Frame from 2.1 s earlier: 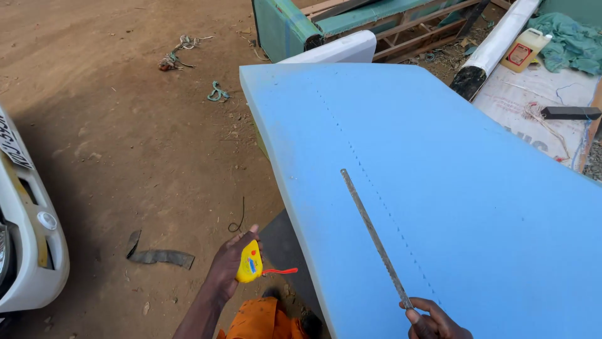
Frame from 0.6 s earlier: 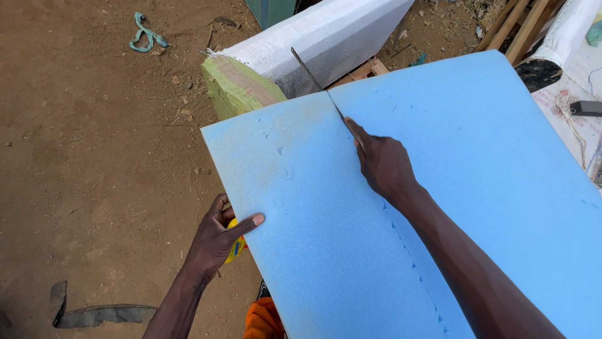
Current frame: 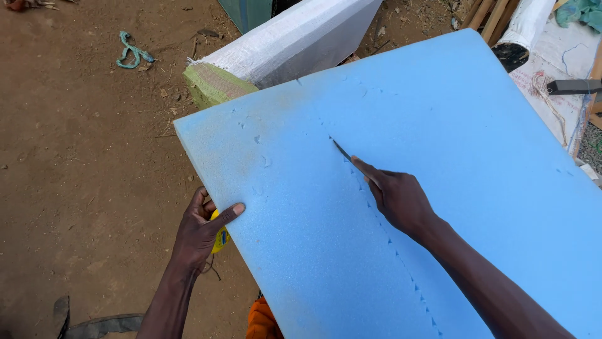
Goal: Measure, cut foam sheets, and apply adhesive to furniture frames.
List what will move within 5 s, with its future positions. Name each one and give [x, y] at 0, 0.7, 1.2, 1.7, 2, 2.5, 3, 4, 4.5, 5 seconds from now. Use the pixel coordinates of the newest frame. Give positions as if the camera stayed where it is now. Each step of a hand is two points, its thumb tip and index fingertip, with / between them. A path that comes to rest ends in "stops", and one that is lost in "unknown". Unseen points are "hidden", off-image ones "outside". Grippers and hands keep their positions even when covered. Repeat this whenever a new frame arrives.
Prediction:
yellow tape measure: [219, 235] [207, 252] [190, 261] [179, 263] [199, 321] outside outside outside outside outside
metal hacksaw blade: [354, 162] [368, 202] [386, 256] [405, 307] outside outside outside outside outside outside
large blue foam sheet: [400, 202] [423, 243] [423, 275] [438, 307] [469, 335] outside outside outside outside outside
left hand: [244, 208]/[228, 191] [232, 214]/[212, 198] [212, 218]/[170, 233] [202, 221]/[175, 229] [224, 284]/[214, 276] outside outside outside outside outside
right hand: [371, 181]/[354, 161] [380, 213]/[361, 192] [391, 268]/[380, 239] [416, 326]/[406, 297] outside outside outside outside outside outside

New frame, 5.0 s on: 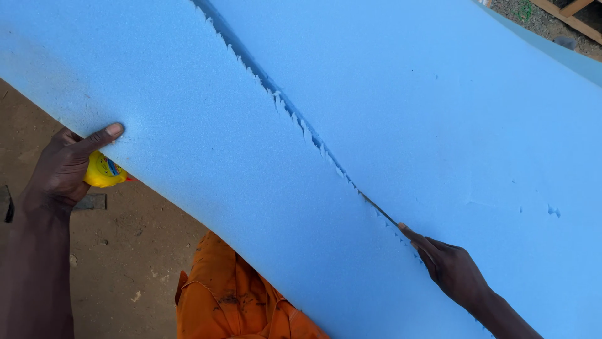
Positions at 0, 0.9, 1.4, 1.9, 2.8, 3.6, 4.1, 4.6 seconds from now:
yellow tape measure: [104, 169] [260, 289] [252, 302] [248, 315] outside outside outside outside
metal hacksaw blade: [386, 216] [388, 204] [414, 244] [438, 276] [473, 323] outside outside outside
large blue foam sheet: [353, 151] [390, 184] [403, 196] [408, 218] [442, 249] [500, 308] [516, 330] outside
left hand: [119, 129]/[117, 129] [280, 246]/[271, 244] [270, 258]/[261, 251] [264, 279]/[254, 258] outside outside outside outside
right hand: [417, 253]/[405, 226] [403, 217]/[385, 201] [429, 253]/[407, 237] [451, 289]/[438, 270] [481, 330]/[462, 317] outside outside outside

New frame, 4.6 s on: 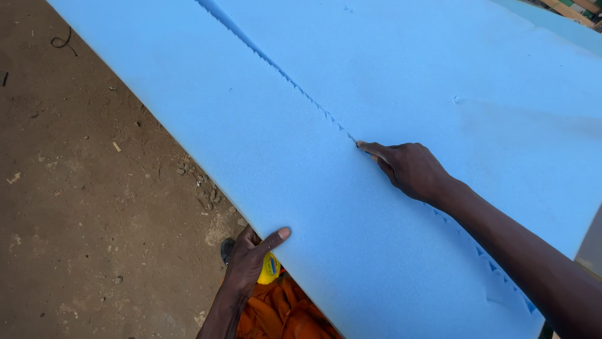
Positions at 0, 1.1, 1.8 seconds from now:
yellow tape measure: [269, 268] [253, 260] [237, 259]
metal hacksaw blade: [368, 153] [464, 228] [475, 258]
large blue foam sheet: [329, 104] [346, 131] [356, 132]
left hand: [286, 231]/[277, 227] [264, 220]/[256, 209] [250, 217]/[237, 218]
right hand: [377, 160]/[359, 142] [497, 253]/[472, 224] [491, 269]/[466, 248]

